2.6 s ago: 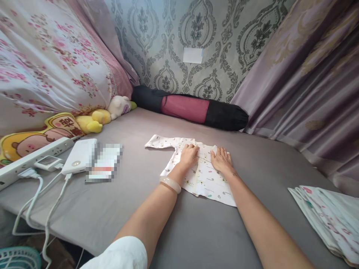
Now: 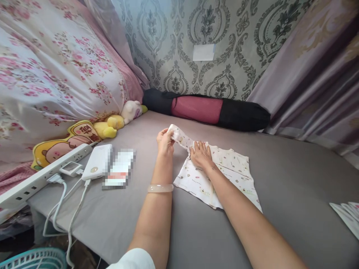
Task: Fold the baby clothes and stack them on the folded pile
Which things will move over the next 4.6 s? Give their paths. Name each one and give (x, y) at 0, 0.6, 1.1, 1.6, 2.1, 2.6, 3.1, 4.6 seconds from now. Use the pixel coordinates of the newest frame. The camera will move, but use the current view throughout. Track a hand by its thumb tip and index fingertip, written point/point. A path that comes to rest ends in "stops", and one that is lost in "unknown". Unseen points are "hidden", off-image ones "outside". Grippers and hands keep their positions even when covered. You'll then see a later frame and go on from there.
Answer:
left hand: (174, 131)/(169, 129) (194, 131)/(191, 127) (203, 135)/(198, 135) (200, 153)/(203, 147) (206, 153)/(211, 146) (214, 157)/(214, 150) (214, 155)/(210, 146) (216, 158)/(213, 152)
right hand: (191, 147)/(196, 142) (211, 144)/(208, 141) (231, 147)/(221, 148) (225, 156)/(223, 152) (231, 158)/(230, 155) (218, 158)/(217, 151) (223, 156)/(224, 150) (220, 158)/(222, 151)

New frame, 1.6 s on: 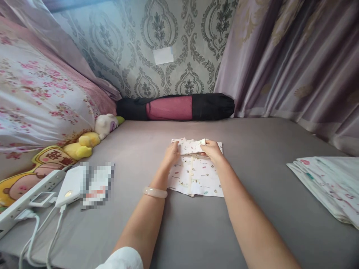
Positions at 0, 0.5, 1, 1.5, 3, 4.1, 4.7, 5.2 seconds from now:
left hand: (178, 150)/(181, 144) (183, 149)/(187, 141) (191, 150)/(191, 144) (191, 148)/(187, 141) (193, 151)/(190, 146) (165, 172)/(161, 166) (170, 174)/(167, 161) (167, 173)/(168, 171)
right hand: (200, 147)/(198, 144) (205, 147)/(206, 145) (194, 150)/(194, 144) (198, 147)/(200, 141) (196, 150)/(198, 143) (231, 178)/(229, 174) (226, 187)/(227, 187) (237, 186)/(234, 185)

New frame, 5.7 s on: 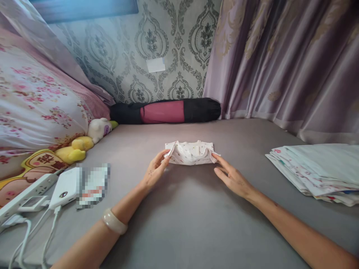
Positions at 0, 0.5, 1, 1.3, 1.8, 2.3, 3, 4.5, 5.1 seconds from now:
left hand: (170, 156)/(171, 151) (174, 150)/(172, 145) (172, 153)/(170, 143) (171, 152)/(171, 152) (187, 148)/(189, 147) (183, 148)/(180, 144) (193, 152)/(191, 153) (193, 152)/(191, 146) (192, 150)/(190, 146)
right hand: (215, 168)/(212, 153) (207, 156)/(206, 146) (206, 155)/(212, 143) (208, 151)/(210, 149) (190, 150)/(188, 144) (197, 148)/(199, 143) (191, 137)/(194, 141) (193, 135)/(197, 142) (214, 144)/(214, 142)

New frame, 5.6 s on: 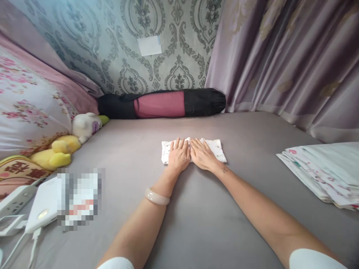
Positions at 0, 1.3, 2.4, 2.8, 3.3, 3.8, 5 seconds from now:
left hand: (189, 149)/(188, 141) (181, 147)/(175, 142) (179, 144)/(172, 137) (186, 150)/(182, 143) (153, 135)/(163, 137) (146, 140)/(155, 139) (145, 142)/(153, 140)
right hand: (191, 150)/(189, 141) (200, 148)/(201, 140) (203, 145)/(205, 137) (198, 149)/(199, 141) (190, 146)/(192, 139) (185, 147)/(188, 140) (168, 150)/(172, 142)

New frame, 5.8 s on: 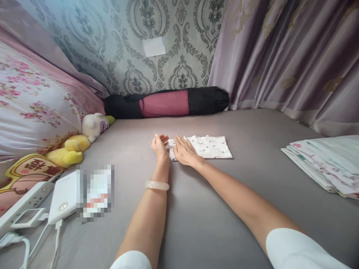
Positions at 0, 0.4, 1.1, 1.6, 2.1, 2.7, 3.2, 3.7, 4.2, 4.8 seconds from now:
white patterned baby shirt: (199, 148) (199, 148) (199, 148) (199, 148) (199, 148) (199, 148) (199, 148) (198, 148) (198, 147) (202, 128)
left hand: (156, 135)/(163, 136) (195, 143)/(196, 138) (194, 146)/(194, 141) (195, 148)/(193, 142) (190, 146)/(185, 141) (186, 145)/(180, 140) (180, 144)/(179, 142) (179, 145)/(179, 141) (178, 143)/(179, 140) (177, 125)/(178, 123)
right hand: (174, 147)/(175, 139) (198, 146)/(197, 137) (201, 145)/(201, 137) (202, 146)/(204, 139) (206, 144)/(209, 138) (212, 143)/(217, 138) (219, 142)/(215, 141) (219, 144)/(215, 140) (220, 141)/(216, 138) (229, 125)/(223, 122)

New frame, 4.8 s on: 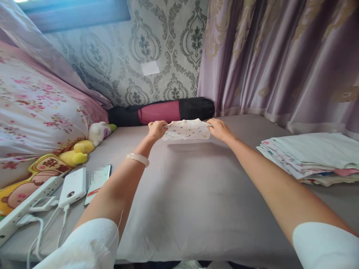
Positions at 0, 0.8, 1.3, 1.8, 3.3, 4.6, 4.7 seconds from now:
white patterned baby shirt: (187, 130) (189, 152) stops
left hand: (166, 128)/(168, 127) (165, 162)/(171, 160) (190, 157)/(187, 148) (187, 149)/(187, 148) (184, 149)/(183, 144) (177, 148)/(173, 145) (177, 148)/(173, 144)
right hand: (209, 127)/(205, 125) (218, 157)/(211, 157) (189, 151)/(189, 144) (189, 148)/(188, 146) (192, 148)/(192, 142) (197, 147)/(201, 142) unknown

